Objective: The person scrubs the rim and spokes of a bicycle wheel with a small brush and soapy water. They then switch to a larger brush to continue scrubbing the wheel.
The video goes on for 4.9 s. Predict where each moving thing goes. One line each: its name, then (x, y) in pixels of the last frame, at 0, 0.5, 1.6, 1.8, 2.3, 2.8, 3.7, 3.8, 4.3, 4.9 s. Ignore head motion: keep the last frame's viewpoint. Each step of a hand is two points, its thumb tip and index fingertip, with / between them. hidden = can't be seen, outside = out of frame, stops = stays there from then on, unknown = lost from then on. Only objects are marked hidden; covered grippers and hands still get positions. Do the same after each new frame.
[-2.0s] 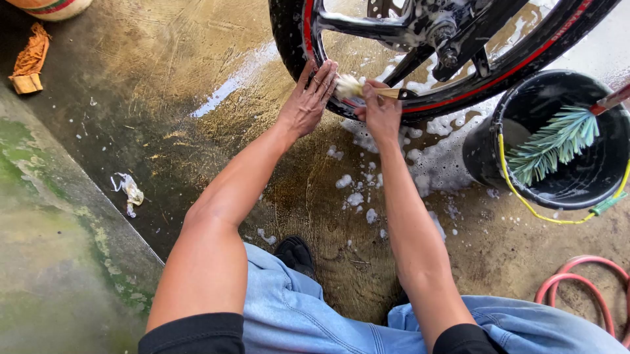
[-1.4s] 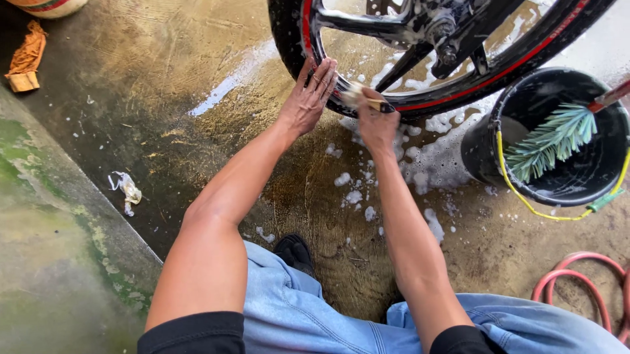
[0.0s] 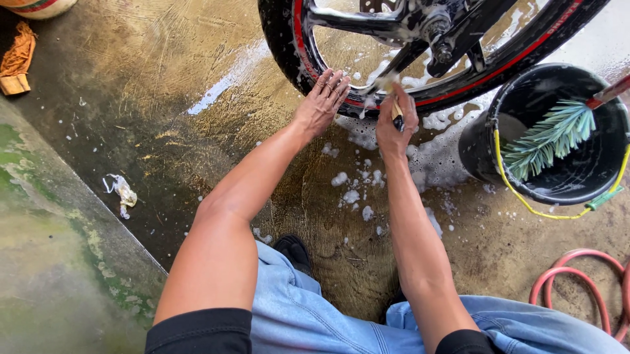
small wooden-handled brush: (394, 103) (388, 104) (385, 110) (355, 108) (360, 98) (364, 107) (354, 104) (348, 95) (369, 109) (381, 77)
black wheel with red stripe: (435, 29) (431, 27) (436, 29) (436, 31) (437, 30) (427, 24) (422, 26) (423, 28) (424, 27) (433, 22)
left hand: (327, 104)/(345, 88) (336, 106)/(351, 91) (322, 96)/(345, 79) (319, 94)/(343, 77) (316, 89)/(328, 62) (308, 51)/(282, 13) (319, 68)/(266, 58) (322, 68)/(265, 61) (324, 73)/(267, 73) (308, 13)/outside
right hand: (391, 96)/(395, 80) (383, 98)/(383, 79) (383, 112)/(385, 96) (344, 107)/(343, 90) (353, 96)/(354, 84) (364, 108)/(361, 98) (348, 103)/(346, 90) (339, 98)/(336, 80) (362, 111)/(362, 95) (369, 75)/(372, 60)

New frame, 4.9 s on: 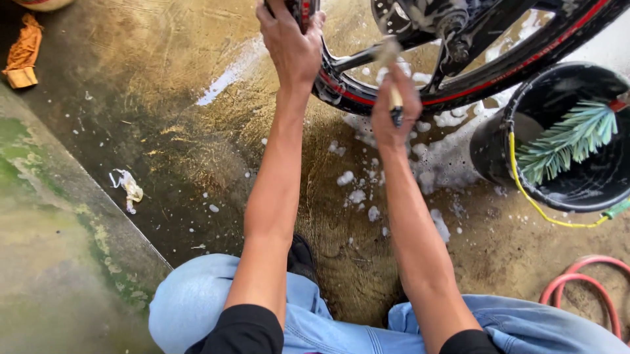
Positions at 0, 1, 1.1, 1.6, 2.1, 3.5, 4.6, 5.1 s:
small wooden-handled brush: (393, 84) (409, 75) (403, 73) (412, 72) (405, 79) (362, 83) (397, 83) (393, 82)
left hand: (319, 15)/outside (324, 80)/(337, 56) (325, 78)/(338, 58) (324, 80)/(339, 57) (318, 81)/(338, 60) (324, 84)/(338, 58) (321, 82)/(343, 63) (322, 81)/(342, 62)
right hand: (381, 81)/(383, 66) (400, 69)/(425, 46) (394, 71)/(415, 50) (404, 68)/(420, 48) (397, 71)/(395, 66) (356, 86)/(351, 74) (390, 80)/(394, 58) (382, 79)/(386, 60)

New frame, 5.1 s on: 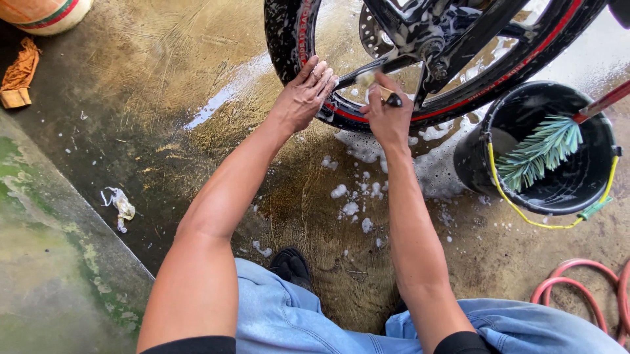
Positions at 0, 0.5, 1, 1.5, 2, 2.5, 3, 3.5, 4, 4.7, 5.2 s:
small wooden-handled brush: (382, 92) (400, 87) (383, 95) (398, 88) (390, 90) (351, 103) (348, 107) (360, 106) (364, 110) (347, 93) (346, 87)
left hand: (315, 93)/(334, 75) (315, 93)/(332, 76) (318, 96)/(332, 76) (316, 96)/(331, 79) (316, 96)/(330, 80) (316, 94)/(330, 76) (309, 90)/(329, 73) (302, 91)/(325, 77) (298, 92)/(324, 79) (309, 103)/(315, 54) (305, 99)/(314, 55)
right hand: (372, 89)/(375, 72) (389, 85)/(399, 69) (372, 91)/(371, 79) (392, 85)/(403, 67) (382, 97)/(387, 70) (343, 104)/(342, 86) (339, 107)/(335, 94) (355, 102)/(351, 93) (360, 109)/(360, 103) (333, 91)/(332, 82) (339, 85)/(341, 74)

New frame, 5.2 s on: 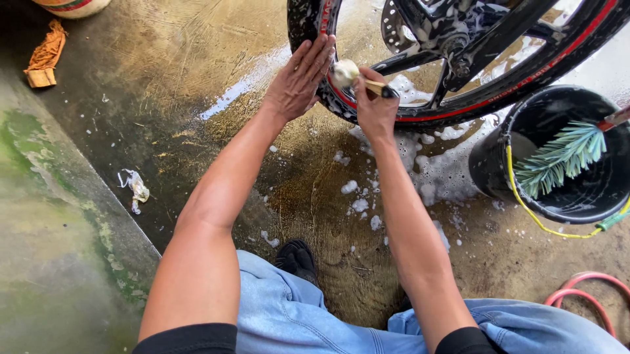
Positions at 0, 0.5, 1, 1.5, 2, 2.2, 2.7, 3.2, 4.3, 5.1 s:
small wooden-handled brush: (364, 83) (366, 73) (368, 87) (381, 95) (397, 101) (386, 93) (390, 97) (391, 103) (374, 107) (389, 117)
left hand: (322, 93)/(334, 48) (313, 82)/(332, 48) (322, 79)/(338, 56) (327, 85)/(347, 68) (331, 91)/(356, 76) (334, 92)/(356, 73) (336, 94)/(356, 73) (330, 91)/(355, 72) (325, 93)/(351, 71) (319, 91)/(347, 71)
right hand: (357, 80)/(360, 69) (349, 72)/(352, 58) (355, 83)/(355, 72) (371, 89)/(373, 81) (392, 99)/(396, 95) (373, 89)/(373, 81) (380, 94)/(378, 87) (383, 100)/(382, 92) (361, 106)/(365, 92) (381, 117)/(386, 107)

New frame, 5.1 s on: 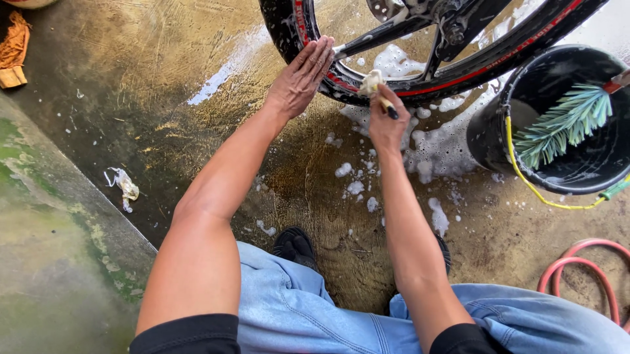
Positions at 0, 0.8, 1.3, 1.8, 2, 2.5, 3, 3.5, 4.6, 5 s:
small wooden-handled brush: (381, 96) (363, 92) (391, 95) (403, 92) (357, 87) (376, 92) (379, 94) (368, 87) (381, 75) (407, 63)
right hand: (373, 97)/(377, 87) (353, 91)/(358, 78) (389, 94)/(392, 88) (404, 88)/(403, 83) (346, 88)/(349, 79) (365, 89)/(369, 80) (374, 89)/(377, 82) (363, 84)/(361, 80) (372, 62)/(375, 49) (399, 58)/(414, 40)

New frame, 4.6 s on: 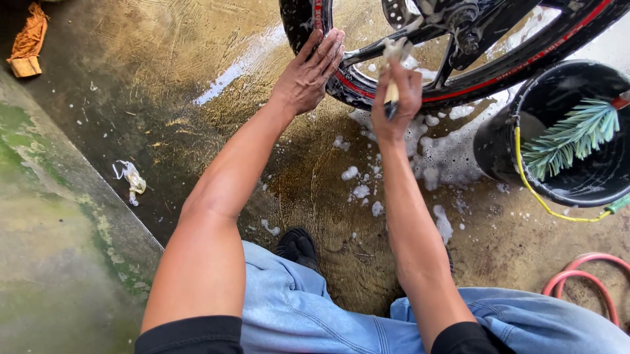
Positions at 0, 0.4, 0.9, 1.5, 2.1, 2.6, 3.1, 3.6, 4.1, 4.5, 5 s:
small wooden-handled brush: (393, 81) (419, 70) (416, 68) (406, 73) (376, 78) (365, 84) (385, 76) (413, 72) (430, 71) (387, 80) (415, 75)
right hand: (385, 67)/(388, 54) (412, 64)/(428, 47) (408, 60)/(420, 45) (397, 67)/(407, 46) (366, 78)/(365, 63) (356, 87)/(355, 69) (374, 76)/(382, 62) (399, 66)/(415, 50) (419, 68)/(432, 49) (375, 75)/(388, 56) (404, 65)/(414, 50)

